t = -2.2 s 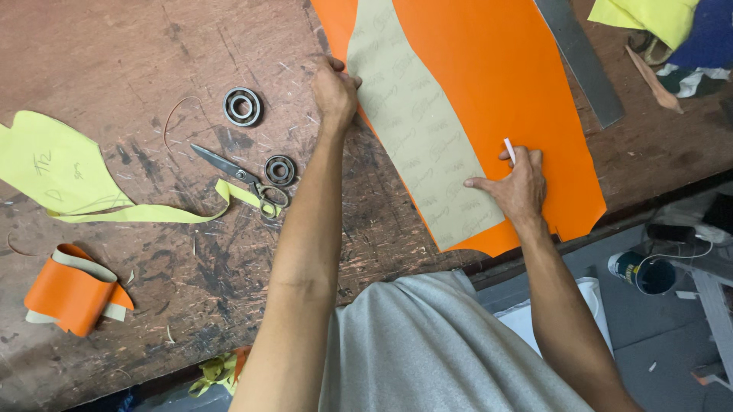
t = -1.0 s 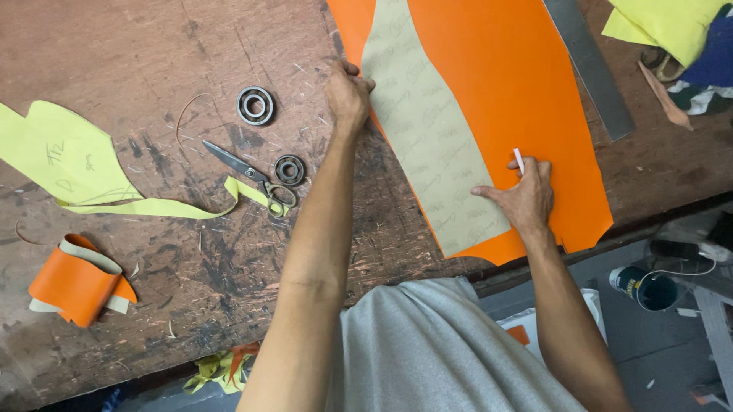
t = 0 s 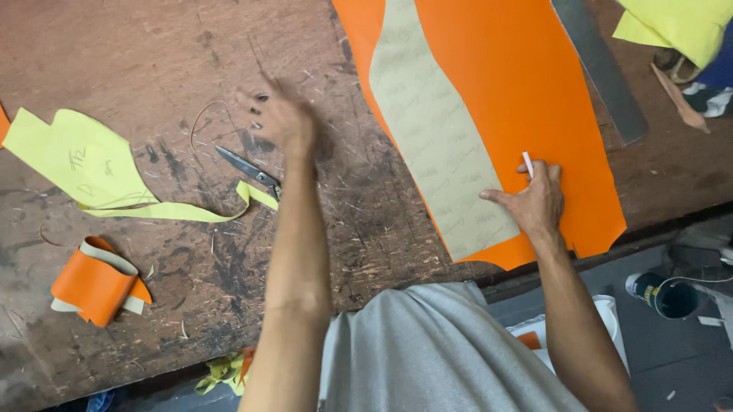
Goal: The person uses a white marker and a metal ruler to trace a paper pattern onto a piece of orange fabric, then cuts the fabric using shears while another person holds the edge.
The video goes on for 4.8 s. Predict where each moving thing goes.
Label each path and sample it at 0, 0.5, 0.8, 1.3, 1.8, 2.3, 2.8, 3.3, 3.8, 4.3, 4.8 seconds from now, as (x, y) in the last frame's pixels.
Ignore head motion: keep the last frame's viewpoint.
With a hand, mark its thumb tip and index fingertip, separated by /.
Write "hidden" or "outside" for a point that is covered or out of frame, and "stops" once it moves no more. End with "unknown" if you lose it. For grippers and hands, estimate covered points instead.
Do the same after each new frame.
large metal ball bearing: (262, 112) (450, 173) (473, 206) (451, 191) stops
metal ruler: (601, 69) (601, 69) (601, 69) (601, 69) (601, 69) (601, 69) (572, 44) (593, 53) outside outside outside
white marker pen: (528, 165) (528, 161) (524, 159) (520, 157) (510, 153) (510, 148) (610, 72) (625, 53) outside outside outside
left hand: (298, 98)/(257, 71) (436, 188)/(448, 147) (470, 226)/(491, 186) (444, 111)/(430, 71) (411, 7)/outside outside (417, 70)/(391, 11) (409, 105)/(392, 37) (408, 106)/(386, 38) stops
right hand: (485, 197)/(526, 171) (484, 192)/(525, 165) (488, 187)/(523, 164) (477, 187)/(518, 157) (467, 182)/(508, 151) (465, 173)/(509, 144) (572, 91)/(606, 72) (600, 72)/(618, 65) (437, 0)/outside outside outside

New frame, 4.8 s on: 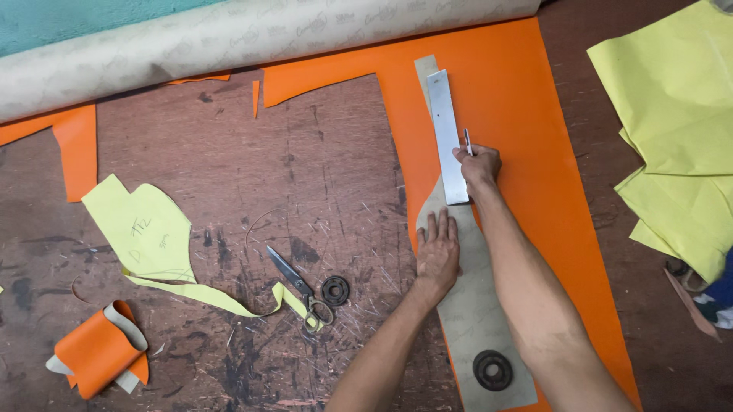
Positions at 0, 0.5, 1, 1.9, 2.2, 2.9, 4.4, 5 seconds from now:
metal ruler: (448, 137) (437, 128) (436, 121) (437, 119) (433, 122) (434, 130) (455, 200) (455, 200)
white marker pen: (468, 143) (458, 133) (479, 134) (458, 139) (455, 134) (454, 141) (442, 285) (393, 291)
left hand: (459, 274)/(449, 217) (457, 270)/(448, 214) (454, 267)/(446, 214) (449, 256)/(449, 214) (451, 261)/(448, 215) (454, 265)/(450, 218) (440, 285)/(438, 283) (401, 302)/(383, 292)
right hand: (455, 152)/(459, 154) (445, 143)/(450, 145) (464, 142)/(466, 138) (432, 154)/(453, 151) (431, 153)/(448, 150) (442, 148)/(447, 153) (449, 313)/(456, 289) (464, 352)/(465, 338)

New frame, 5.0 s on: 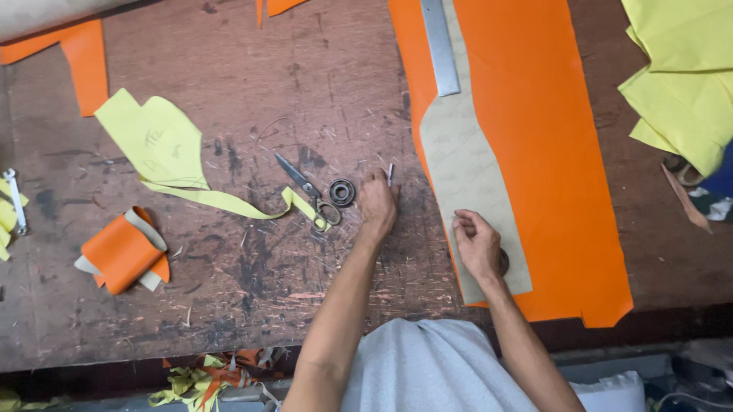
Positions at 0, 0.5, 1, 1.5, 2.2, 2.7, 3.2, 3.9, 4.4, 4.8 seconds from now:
white marker pen: (391, 175) (400, 196) stops
large metal shears: (309, 190) (308, 178) (459, 189) (522, 236) (536, 208) (537, 315) (542, 408) outside (524, 382) (531, 389)
left hand: (398, 184)/(381, 176) (323, 182)/(293, 180) (464, 187)/(468, 185) (529, 225)/(544, 229) (517, 266)/(520, 252) (535, 291)/(543, 286) (528, 297)/(538, 293) (519, 304)/(532, 300) stops
right hand: (456, 222)/(457, 211) (445, 230)/(444, 221) (478, 230)/(462, 227) (549, 278)/(525, 273) (535, 262)/(535, 250) (565, 349)/(564, 339) outside outside outside/(552, 411) outside

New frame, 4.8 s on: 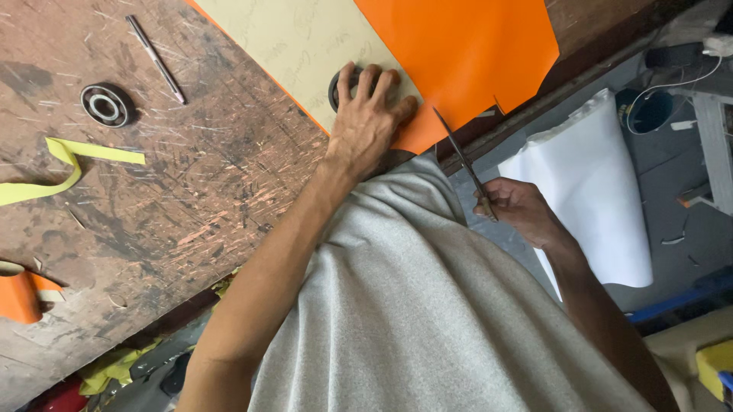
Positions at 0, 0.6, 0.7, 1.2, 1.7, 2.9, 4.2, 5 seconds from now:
large metal shears: (465, 164) (459, 153) (458, 152) (454, 143) (451, 140) (441, 115) (419, 88) (405, 73)
left hand: (395, 119)/(413, 102) (395, 121)/(412, 104) (395, 121)/(410, 104) (393, 119)/(411, 102) (393, 120)/(412, 101) (396, 126)/(397, 76) (379, 93)/(359, 44) (327, 38)/outside
right hand: (481, 209)/(477, 200) (475, 202)/(473, 194) (473, 200)/(471, 191) (469, 193)/(470, 184) (467, 188)/(466, 178) (458, 165)/(458, 154) (437, 139)/(437, 129) (424, 126)/(426, 117)

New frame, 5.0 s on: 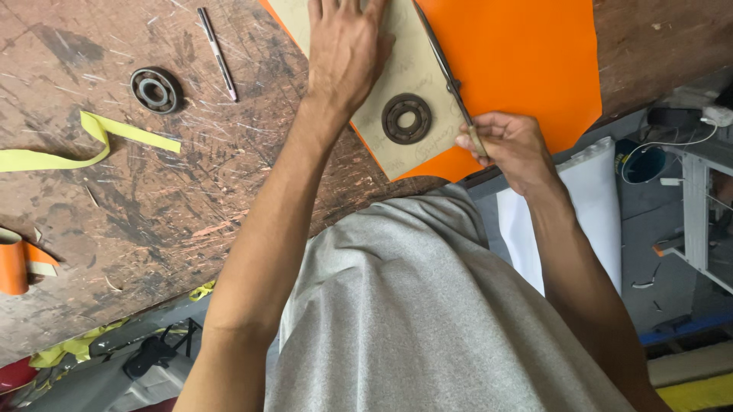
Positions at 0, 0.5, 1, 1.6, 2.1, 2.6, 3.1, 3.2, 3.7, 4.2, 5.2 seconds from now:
large metal shears: (451, 85) (446, 78) (439, 65) (430, 41) (422, 24) (420, 23) (418, 16) (418, 14) (418, 1) outside outside
right hand: (460, 140)/(462, 132) (454, 132)/(458, 123) (448, 119)/(450, 111) (441, 100)/(442, 92) (435, 83)/(438, 77) (434, 81)/(436, 75) (434, 78)/(436, 69) (433, 74)/(436, 64) (436, 62)/(439, 52) (428, 53)/(431, 43) (418, 36)/(420, 27)

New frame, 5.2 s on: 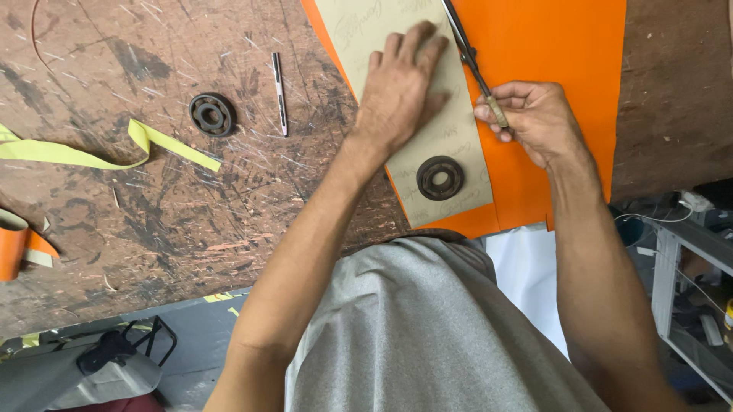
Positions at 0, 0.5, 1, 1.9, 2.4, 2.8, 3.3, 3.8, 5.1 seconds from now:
large metal shears: (467, 56) (463, 44) (458, 34) (450, 28) (447, 21) (449, 17) outside outside outside
right hand: (478, 111)/(480, 103) (474, 101)/(476, 93) (468, 90)/(470, 83) (459, 85)/(461, 83) (448, 81)/(450, 80) (446, 80)/(449, 78) (442, 60)/(444, 63) (439, 54)/(443, 56) (428, 26)/(434, 26)

